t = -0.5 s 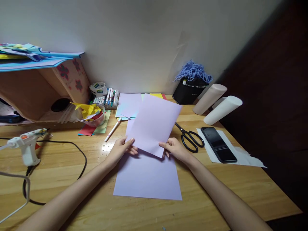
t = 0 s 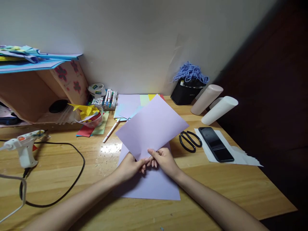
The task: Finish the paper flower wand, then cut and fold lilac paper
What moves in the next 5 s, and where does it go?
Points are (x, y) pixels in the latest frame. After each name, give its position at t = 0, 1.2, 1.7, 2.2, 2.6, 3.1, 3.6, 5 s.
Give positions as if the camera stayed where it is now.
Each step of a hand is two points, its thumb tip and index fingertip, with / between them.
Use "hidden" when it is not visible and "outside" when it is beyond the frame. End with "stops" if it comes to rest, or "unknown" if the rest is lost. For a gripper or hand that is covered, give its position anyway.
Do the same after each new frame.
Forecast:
lilac paper sheet: (152, 128) (145, 127) (141, 126) (143, 126) (146, 127) (145, 126) (152, 129) (152, 133)
left hand: (152, 158)/(147, 166) (145, 153)/(140, 164) (142, 149)/(141, 156) (144, 151)/(140, 163) (144, 153)/(139, 166) (143, 151)/(139, 163) (145, 155)/(139, 170) (144, 154)/(144, 157)
right hand: (149, 149)/(149, 164) (167, 132)/(164, 138) (198, 119)/(196, 117) (156, 143)/(153, 145) (161, 138)/(161, 144) (182, 124)/(179, 127) (149, 155)/(147, 156) (170, 138)/(168, 135)

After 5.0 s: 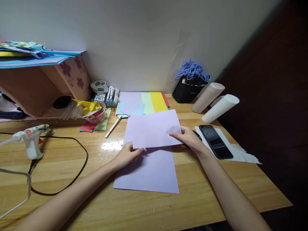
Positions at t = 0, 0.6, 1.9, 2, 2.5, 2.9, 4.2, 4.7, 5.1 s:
lilac paper sheet: (153, 130) (154, 126) (165, 118) (159, 122) (154, 127) (158, 125) (172, 114) stops
lilac paper sheet: (148, 160) (148, 160) (148, 160) (148, 160) (148, 160) (148, 160) (128, 121) (151, 127) (163, 141)
left hand: (145, 149)/(145, 152) (143, 145)/(144, 148) (137, 141)/(138, 141) (138, 142)/(138, 144) (137, 143)/(136, 151) (134, 141)/(133, 146) (117, 133)/(110, 123) (114, 132)/(109, 121) (121, 129)/(125, 125)
right hand: (170, 134)/(168, 132) (164, 138)/(162, 135) (177, 128)/(183, 132) (172, 130)/(179, 134) (168, 134)/(171, 136) (172, 133)/(171, 130) (163, 134)/(160, 135) (178, 130)/(174, 123) (186, 133)/(180, 126)

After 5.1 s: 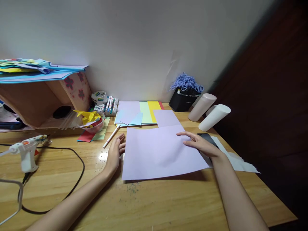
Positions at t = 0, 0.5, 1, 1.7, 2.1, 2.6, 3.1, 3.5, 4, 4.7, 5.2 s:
lilac paper sheet: (161, 151) (144, 153) (140, 156) (146, 163) (145, 167) (142, 168) (143, 168) (142, 168) (142, 168) (145, 170) (146, 169)
left hand: (120, 139)/(123, 134) (127, 143)/(125, 137) (129, 144)/(132, 144) (136, 149)/(131, 137) (138, 149)/(138, 152) (136, 148)/(138, 148) stops
right hand: (183, 142)/(178, 135) (188, 156)/(163, 134) (150, 176)/(138, 158) (157, 148)/(155, 146) (156, 149)/(154, 149) (156, 151)/(153, 149) (157, 147)/(155, 145) (157, 148)/(154, 145) (156, 148)/(154, 146) (161, 142)/(163, 145) (179, 137)/(178, 137)

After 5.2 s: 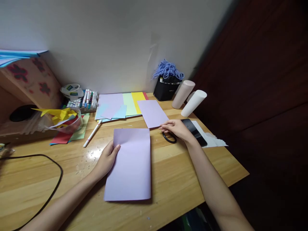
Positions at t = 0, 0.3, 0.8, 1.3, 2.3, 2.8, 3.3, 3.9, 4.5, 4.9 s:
lilac paper sheet: (130, 162) (130, 163) (131, 163) (122, 157) (126, 154) (148, 160) (153, 162) (149, 156) (141, 152) (137, 151)
left hand: (121, 145)/(123, 142) (121, 145)/(123, 145) (119, 145)/(123, 140) (103, 143)/(103, 133) (109, 142)/(113, 138) (138, 141)/(139, 138) (142, 143)/(143, 140) (137, 139)/(137, 136) (134, 135)/(134, 134) (133, 135)/(133, 134)
right hand: (162, 126)/(162, 126) (173, 128)/(172, 125) (134, 120)/(132, 116) (53, 116)/(49, 118) (109, 114)/(106, 116) (176, 121)/(176, 116) (185, 130)/(195, 124) (164, 119)/(161, 124) (157, 130)/(158, 134) (156, 130)/(159, 134)

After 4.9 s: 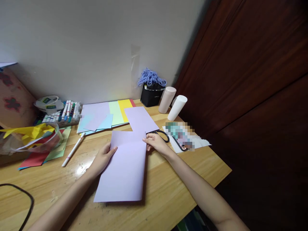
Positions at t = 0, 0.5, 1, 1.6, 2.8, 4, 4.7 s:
lilac paper sheet: (124, 164) (125, 165) (104, 167) (86, 180) (125, 165) (123, 161) (129, 153)
left hand: (118, 146)/(120, 145) (120, 147)/(120, 146) (91, 153)/(95, 148) (63, 170)/(71, 161) (117, 148)/(119, 146) (114, 146)/(116, 145) (118, 149)/(120, 152)
right hand: (142, 139)/(146, 142) (143, 139)/(147, 144) (128, 144)/(131, 145) (25, 138)/(32, 136) (140, 136)/(141, 141) (137, 145)/(137, 149) (139, 144)/(139, 146)

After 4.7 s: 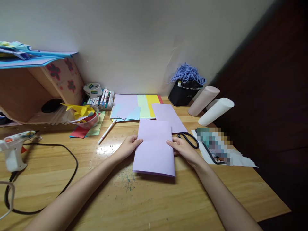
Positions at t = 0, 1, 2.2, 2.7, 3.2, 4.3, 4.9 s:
lilac paper sheet: (154, 147) (154, 140) (156, 128) (155, 128) (154, 127) (151, 127) (152, 126)
left hand: (146, 140)/(146, 143) (145, 140)/(142, 146) (145, 139)/(144, 141) (142, 138)/(140, 143) (143, 138)/(140, 143) (155, 151)/(151, 163) (155, 151)/(151, 165)
right hand: (166, 141)/(165, 143) (166, 143)/(164, 147) (165, 141)/(167, 148) (162, 148)/(164, 155) (163, 150)/(164, 153) (193, 132)/(199, 127) (203, 142)/(212, 136)

